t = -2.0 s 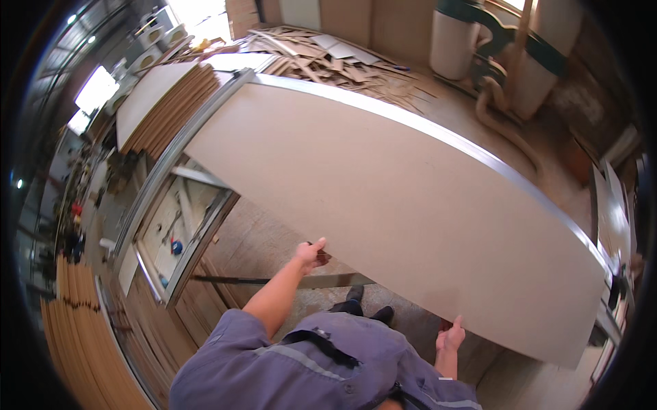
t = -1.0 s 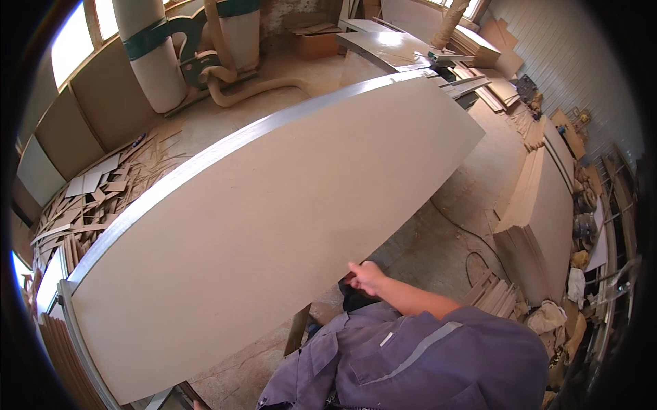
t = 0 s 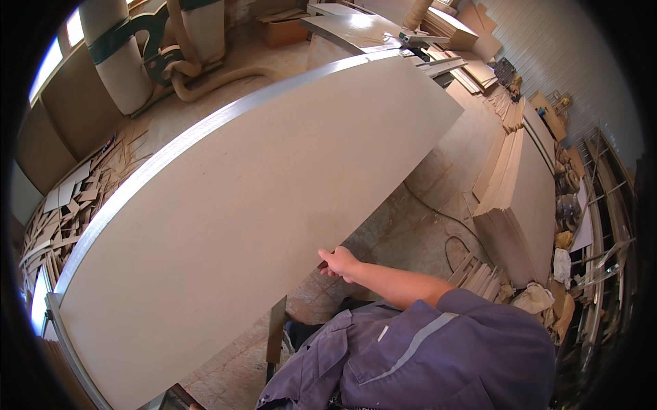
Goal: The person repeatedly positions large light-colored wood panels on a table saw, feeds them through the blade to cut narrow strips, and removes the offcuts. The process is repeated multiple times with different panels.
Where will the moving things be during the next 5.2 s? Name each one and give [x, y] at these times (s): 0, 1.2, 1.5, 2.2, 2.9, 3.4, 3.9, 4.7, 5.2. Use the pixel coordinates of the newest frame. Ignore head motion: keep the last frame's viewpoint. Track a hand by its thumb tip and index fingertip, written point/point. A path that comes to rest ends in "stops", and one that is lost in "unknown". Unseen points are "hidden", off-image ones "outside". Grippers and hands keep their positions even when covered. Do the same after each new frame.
large light-colored wood panel: [251, 210] [330, 123] [354, 115] [408, 98] [431, 84] [440, 77] [440, 75] [432, 77] [425, 84]
metal sliding saw carriage: [164, 400] [272, 323] [326, 280] [452, 166] [479, 127] [481, 113] [483, 109] [481, 120] [484, 129]
left hand: [203, 393]/[199, 397] [294, 336]/[286, 339] [337, 296]/[328, 301] [437, 182]/[431, 188] [461, 135]/[461, 136] [469, 122]/[469, 121] [471, 116]/[470, 115] [468, 122]/[471, 126] [472, 129]/[474, 135]
right hand: [319, 251]/[320, 261] [460, 216]/[458, 220] [475, 204]/[474, 206] [494, 134]/[493, 137] [492, 104]/[491, 106] [483, 86]/[481, 90] [479, 78]/[477, 81] [477, 84]/[477, 87] [478, 88]/[476, 92]

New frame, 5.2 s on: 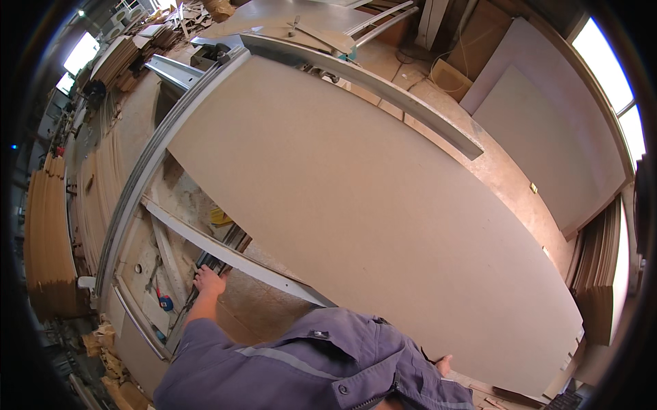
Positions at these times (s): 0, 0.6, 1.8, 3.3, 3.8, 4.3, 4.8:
large light-colored wood panel: [380, 210] [381, 208] [398, 212] [425, 240] [407, 219] [414, 221] [417, 229]
metal sliding saw carriage: [164, 246] [164, 246] [168, 262] [168, 262] [168, 262] [168, 262] [189, 281]
left hand: [226, 276]/[204, 268] [220, 281]/[200, 268] [269, 278]/[273, 282] [295, 248]/[276, 254] [294, 235]/[288, 247] [291, 229]/[286, 241] [286, 228]/[283, 239]
right hand: [452, 356]/[441, 355] [453, 350]/[442, 352] [463, 349]/[454, 348] [489, 359]/[481, 353] stops

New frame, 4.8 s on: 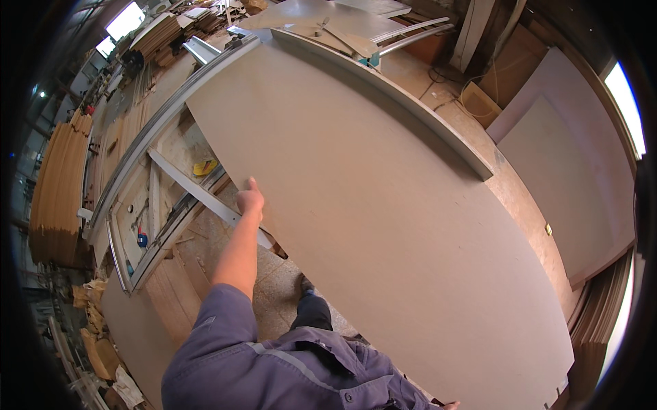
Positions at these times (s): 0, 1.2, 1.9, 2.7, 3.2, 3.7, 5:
large light-colored wood panel: [380, 205] [449, 290] [478, 333] [458, 350] [478, 391] outside outside
metal sliding saw carriage: [156, 195] [224, 394] hidden outside hidden hidden hidden
left hand: [252, 179]/[251, 192] [400, 363]/[390, 356] [400, 360]/[394, 352] [354, 336]/[347, 329] outside outside outside
right hand: [449, 382]/[443, 379] [443, 403]/[425, 404] outside [505, 403]/[504, 409] outside outside outside

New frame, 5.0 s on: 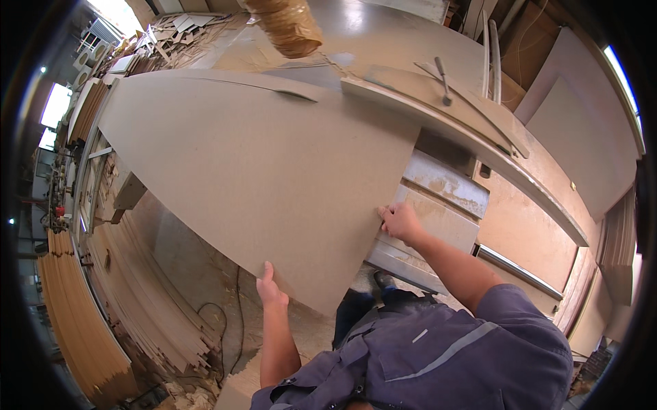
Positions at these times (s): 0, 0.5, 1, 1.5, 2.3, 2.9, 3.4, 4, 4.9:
large light-colored wood panel: [246, 159] [243, 165] [225, 182] [219, 180] [230, 139] [209, 129] [206, 131] [235, 143] [205, 118]
long narrow wood strip: [231, 76] [255, 89] [247, 99] [247, 99] [261, 54] [257, 61] [256, 63] [257, 59] [238, 7]
metal sliding saw carriage: [92, 179] [84, 194] [76, 191] [74, 205] [93, 171] stops
left hand: [267, 263]/[270, 259] [267, 265]/[273, 262] [254, 292]/[257, 286] [258, 288]/[260, 284] [253, 227]/[256, 231] [254, 222]/[253, 225] [251, 223]/[251, 226] [247, 231]/[249, 237] [238, 113]/[243, 116]
right hand: [380, 210]/[383, 225] [381, 214]/[385, 229] [363, 253]/[370, 265] [360, 239]/[371, 238] [365, 68]/[368, 70] [368, 68]/[369, 67] [368, 67]/[366, 65] [329, 36]/[314, 24] outside

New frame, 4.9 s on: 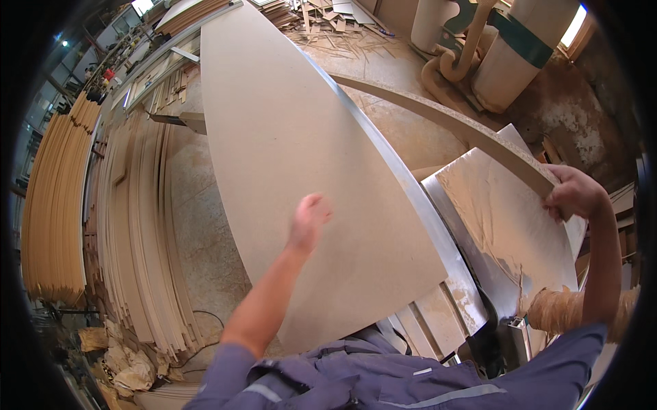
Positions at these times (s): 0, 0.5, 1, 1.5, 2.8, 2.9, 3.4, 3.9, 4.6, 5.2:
long narrow wood strip: [411, 102] [378, 136] [378, 143] [169, 175] [107, 274] [103, 269] [86, 252] [78, 253] [122, 197] [122, 197]
left hand: [323, 202]/[325, 198] [442, 182]/[441, 184] [428, 210]/[423, 203] [196, 280]/[171, 248] [154, 356]/[152, 361] [141, 345]/[138, 349] [94, 315]/[88, 318] [81, 300]/[77, 302] [129, 289]/[130, 289] [105, 254]/[105, 254]
right hand: [549, 203]/[534, 184] [489, 341]/[492, 291] [423, 369]/[424, 353] [272, 386]/[273, 357] [122, 313]/[124, 316] [116, 303]/[118, 306] [87, 261]/[88, 265] [88, 243]/[92, 241] [131, 246]/[136, 242] [130, 222]/[137, 222]

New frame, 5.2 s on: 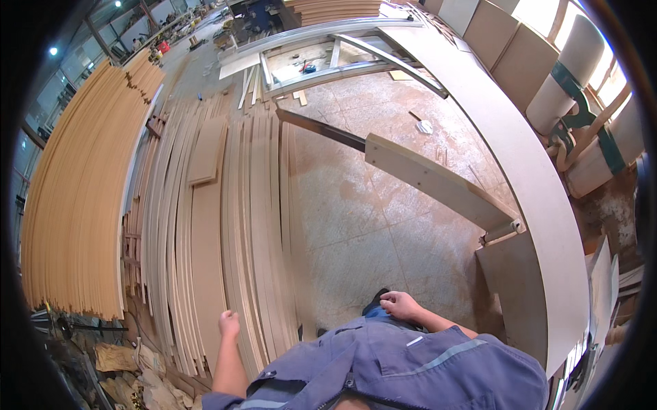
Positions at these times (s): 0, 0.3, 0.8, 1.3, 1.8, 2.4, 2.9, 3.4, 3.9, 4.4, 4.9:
large light-colored wood panel: [518, 154] [518, 154] [518, 154] [501, 134] [483, 130] [506, 168] [494, 143] [492, 135] [491, 185] [524, 215] [534, 258]
metal sliding saw carriage: [328, 59] [328, 59] [328, 59] [328, 59] [328, 59] [328, 59] [350, 63] [352, 69] [361, 72] [385, 88] [411, 122]
left hand: [236, 313]/[233, 311] [348, 275]/[343, 271] [415, 147]/[413, 149] [456, 117]/[452, 125] [452, 124]/[451, 129] [413, 105]/[407, 109] [356, 83]/[349, 70] [358, 80]/[354, 78] [365, 86]/[358, 83] [387, 103]/[380, 104] [408, 150]/[404, 147]
right hand: [382, 303]/[383, 300] [441, 264]/[438, 265] [488, 223]/[481, 227] [512, 213]/[504, 213] [514, 234]/[508, 233] [506, 226]/[500, 226] [474, 168]/[466, 169] [468, 153]/[460, 156] [444, 210]/[440, 216] [418, 273]/[411, 276] [447, 346]/[440, 348]

